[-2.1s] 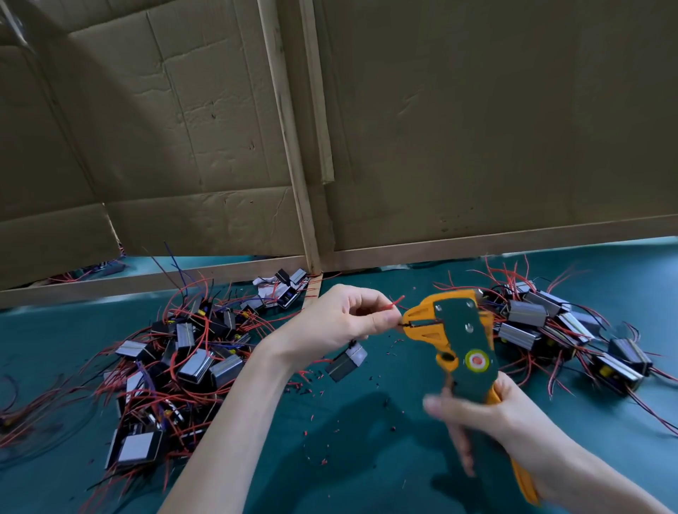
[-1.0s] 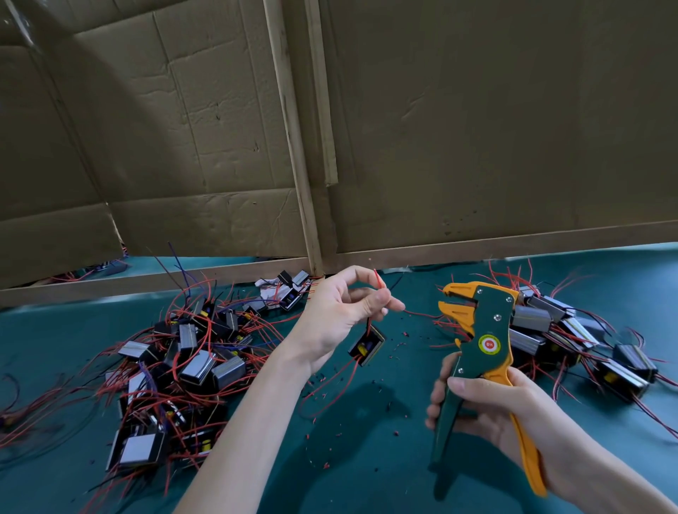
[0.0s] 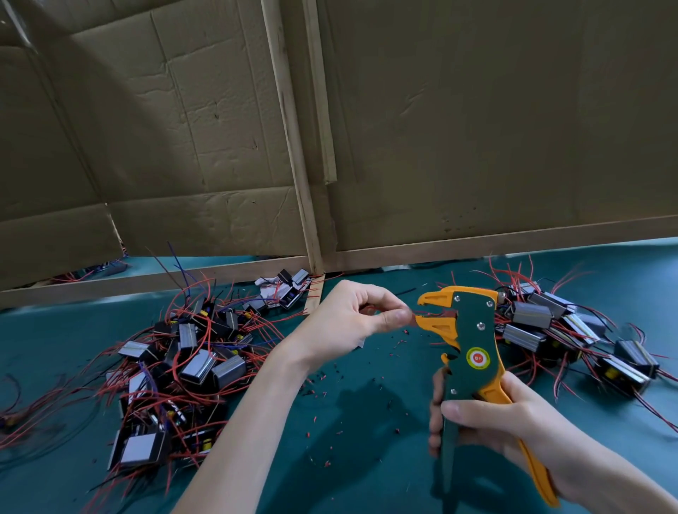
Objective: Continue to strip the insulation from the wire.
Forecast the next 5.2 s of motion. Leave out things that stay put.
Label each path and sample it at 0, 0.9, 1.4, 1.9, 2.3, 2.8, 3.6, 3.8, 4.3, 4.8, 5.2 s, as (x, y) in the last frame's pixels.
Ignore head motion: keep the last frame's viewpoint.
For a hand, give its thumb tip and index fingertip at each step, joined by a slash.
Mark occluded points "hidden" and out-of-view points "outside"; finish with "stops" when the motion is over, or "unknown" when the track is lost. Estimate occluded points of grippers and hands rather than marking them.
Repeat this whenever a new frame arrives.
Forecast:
orange and green wire stripper: (474, 359) (474, 352) (473, 355) (469, 357) (476, 353) (475, 354) (485, 348) (483, 348) (485, 348) stops
black module with red wires: (360, 342) (343, 330) (514, 279) (461, 300) stops
black module with red wires: hidden hidden hidden hidden hidden hidden hidden (253, 307) (348, 326) (412, 375) (414, 374)
left hand: (415, 315)/(418, 320) (383, 291)/(390, 296) (495, 269)/(530, 254) (257, 369)/(277, 358) (274, 302)/(277, 300) (273, 300)/(292, 280) (268, 315)/(269, 314) (251, 267)/(245, 269) (360, 284)/(366, 264) (349, 351)/(362, 346) (381, 382)/(401, 364)
right hand: (440, 429)/(429, 404) (444, 422)/(426, 392) (446, 417)/(431, 398) (444, 404)/(429, 391) (447, 397)/(435, 390) (447, 400)/(434, 392) (454, 387)/(438, 372) (454, 389)/(436, 374) (454, 388)/(438, 374) (456, 386)/(440, 371) (457, 383)/(441, 371)

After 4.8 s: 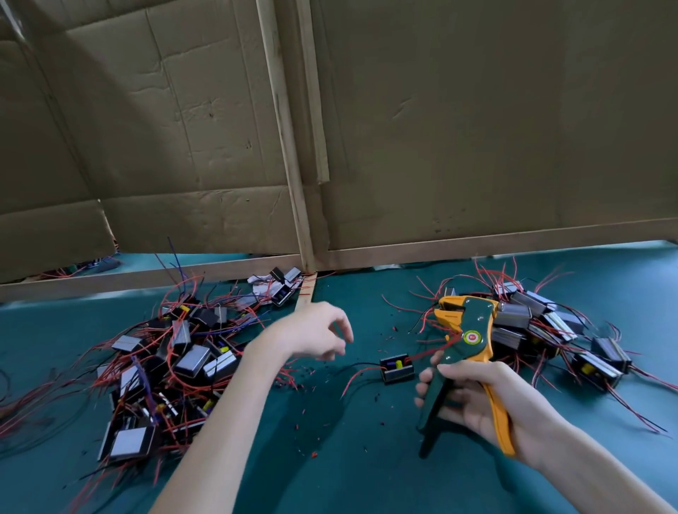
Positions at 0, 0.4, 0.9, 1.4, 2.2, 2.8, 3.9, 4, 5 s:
orange and green wire stripper: (469, 341) (471, 341) (469, 337) (505, 320) (468, 344) (470, 348) (472, 335) (472, 335) (463, 346)
black module with red wires: (397, 369) (399, 367) (368, 331) (335, 317) (367, 334) (360, 339) (377, 365) (375, 368) (359, 332)
left hand: (338, 346)/(351, 341) (368, 376)/(388, 358) (383, 292)/(373, 285) (363, 279)/(356, 273) (408, 291)/(407, 296) (406, 298)/(401, 304) (406, 341)/(405, 355) (410, 350)/(409, 361) (401, 295)/(406, 303)
right hand: (438, 378)/(424, 365) (439, 376)/(425, 364) (437, 379)/(421, 365) (458, 351)/(447, 332) (430, 404)/(415, 376) (420, 387)/(447, 410) (436, 372)/(427, 366) (435, 373)/(426, 366) (426, 401)/(416, 385)

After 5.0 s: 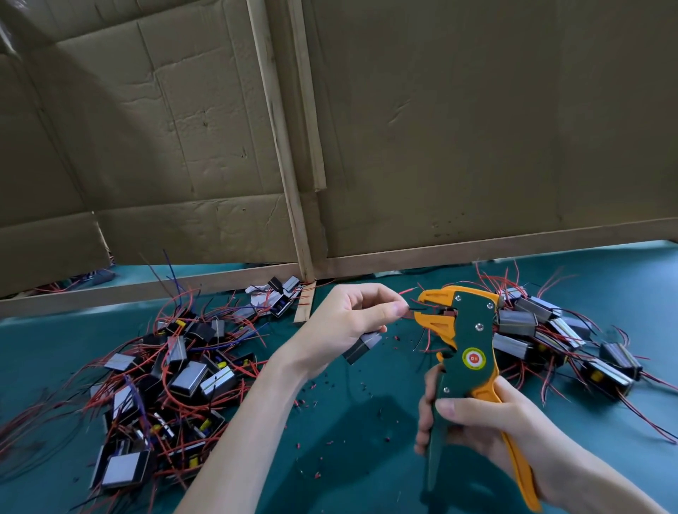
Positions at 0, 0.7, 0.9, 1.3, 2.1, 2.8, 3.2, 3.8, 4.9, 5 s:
orange and green wire stripper: (470, 359) (470, 365) (466, 359) (462, 358) (455, 346) (462, 334) (436, 342) (458, 350) stops
black module with red wires: (361, 347) (349, 353) (347, 346) (404, 280) (479, 287) stops
black module with red wires: hidden hidden hidden hidden hidden (325, 334) (351, 352) (347, 355) (347, 380) (347, 380)
small circuit board with wires: hidden hidden hidden hidden hidden hidden hidden hidden (347, 303) (358, 342)
left hand: (404, 307)/(409, 316) (397, 322)/(400, 334) (385, 311)/(389, 323) (405, 267)/(416, 264) (260, 369)/(264, 366) (312, 280)/(319, 278) (331, 316)/(339, 313) (351, 356)/(348, 347) (349, 316)/(355, 303) (357, 350)/(364, 342)
right hand: (435, 419)/(422, 402) (418, 410)/(448, 432) (424, 418)/(418, 401) (429, 415)/(415, 397) (425, 394)/(416, 379) (426, 374)/(419, 361) (405, 382)/(402, 374) (425, 395)/(416, 382) stops

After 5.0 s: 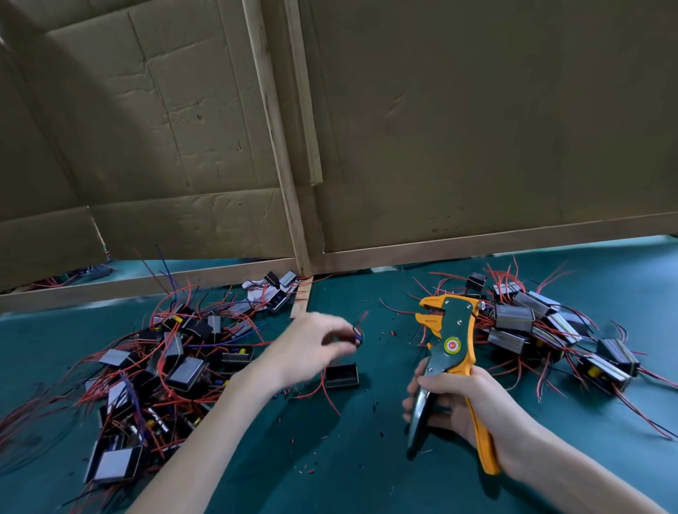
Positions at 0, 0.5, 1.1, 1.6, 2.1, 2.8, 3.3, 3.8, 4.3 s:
black module with red wires: (341, 375) (340, 379) (336, 373) (338, 372) (340, 369) (346, 245) (362, 314) (361, 308) (356, 311)
small circuit board with wires: (353, 337) (345, 369) hidden hidden hidden hidden hidden hidden hidden
left hand: (352, 345)/(359, 337) (342, 367)/(342, 361) (335, 362)/(329, 360) (339, 364)/(332, 371) (340, 373)/(338, 371) (355, 253)/(343, 243) (363, 307)/(369, 302) (366, 308)/(389, 302) (380, 308)/(378, 306)
right hand: (415, 389)/(411, 379) (416, 389)/(409, 381) (413, 390)/(409, 381) (415, 392)/(409, 381) (415, 389)/(410, 381) (419, 398)/(412, 379) (423, 392)/(413, 377) (417, 410)/(407, 387) (419, 412)/(406, 396)

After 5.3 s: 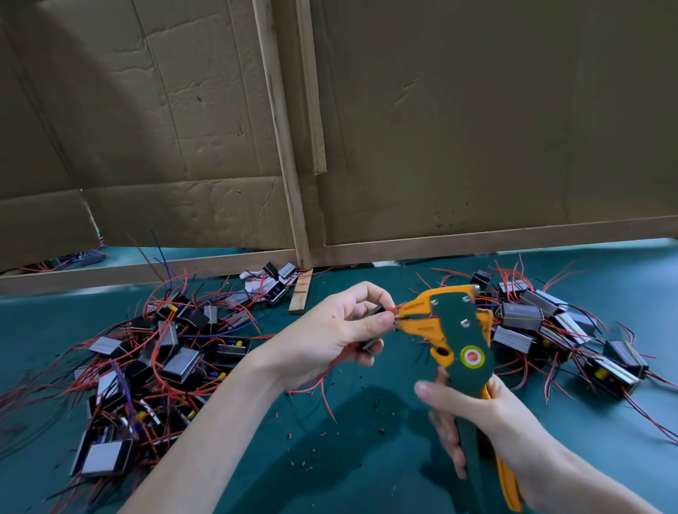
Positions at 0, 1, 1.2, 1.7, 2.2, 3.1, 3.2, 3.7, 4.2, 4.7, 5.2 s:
black module with red wires: (371, 326) (364, 311) (367, 311) (368, 317) (369, 308) hidden hidden hidden hidden hidden hidden
black module with red wires: (331, 342) (331, 342) (331, 342) (331, 342) (331, 342) (331, 342) (331, 342) (357, 344) (381, 298) (369, 303) (378, 320)
left hand: (397, 316)/(395, 313) (395, 308)/(396, 315) (397, 309)/(396, 319) (387, 319)/(389, 325) (368, 300)/(378, 293) (329, 299)/(319, 311) (310, 319)/(290, 328) (351, 332)/(352, 331) (372, 290)/(369, 286) (354, 292)/(358, 291) (382, 303)/(386, 306)
right hand: (415, 403)/(440, 426) (420, 427)/(411, 409) (416, 430)/(408, 409) (416, 427)/(431, 421) (428, 395)/(417, 380) (424, 397)/(421, 382) (423, 387)/(415, 383) (423, 395)/(414, 388) (431, 397)/(417, 384) (427, 402)/(413, 388) (423, 413)/(409, 395)

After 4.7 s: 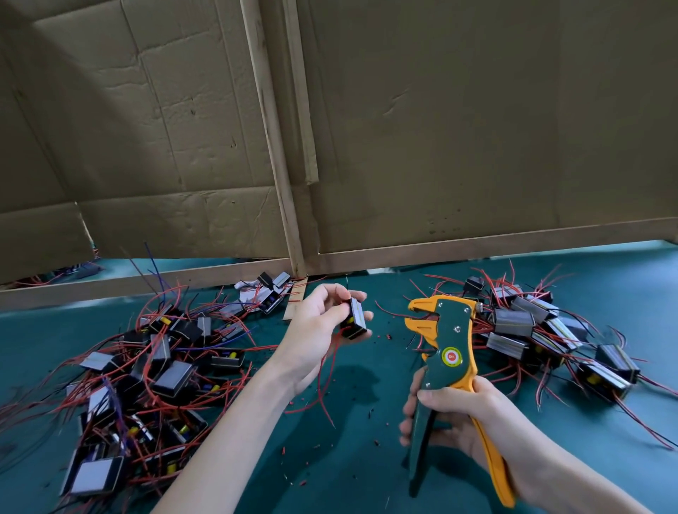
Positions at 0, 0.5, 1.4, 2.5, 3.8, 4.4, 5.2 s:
black module with red wires: (353, 318) (360, 334) (363, 351) (377, 330) (378, 332) hidden hidden
left hand: (346, 302)/(349, 301) (373, 313)/(377, 316) (383, 329)/(378, 329) (388, 315)/(401, 317) (384, 317)/(399, 314) (540, 255)/(496, 246) (296, 326)/(293, 327)
right hand: (418, 412)/(405, 398) (414, 424)/(401, 405) (409, 412)/(424, 426) (411, 432)/(404, 407) (413, 414)/(405, 398) (421, 415)/(403, 399) (424, 393)/(410, 391)

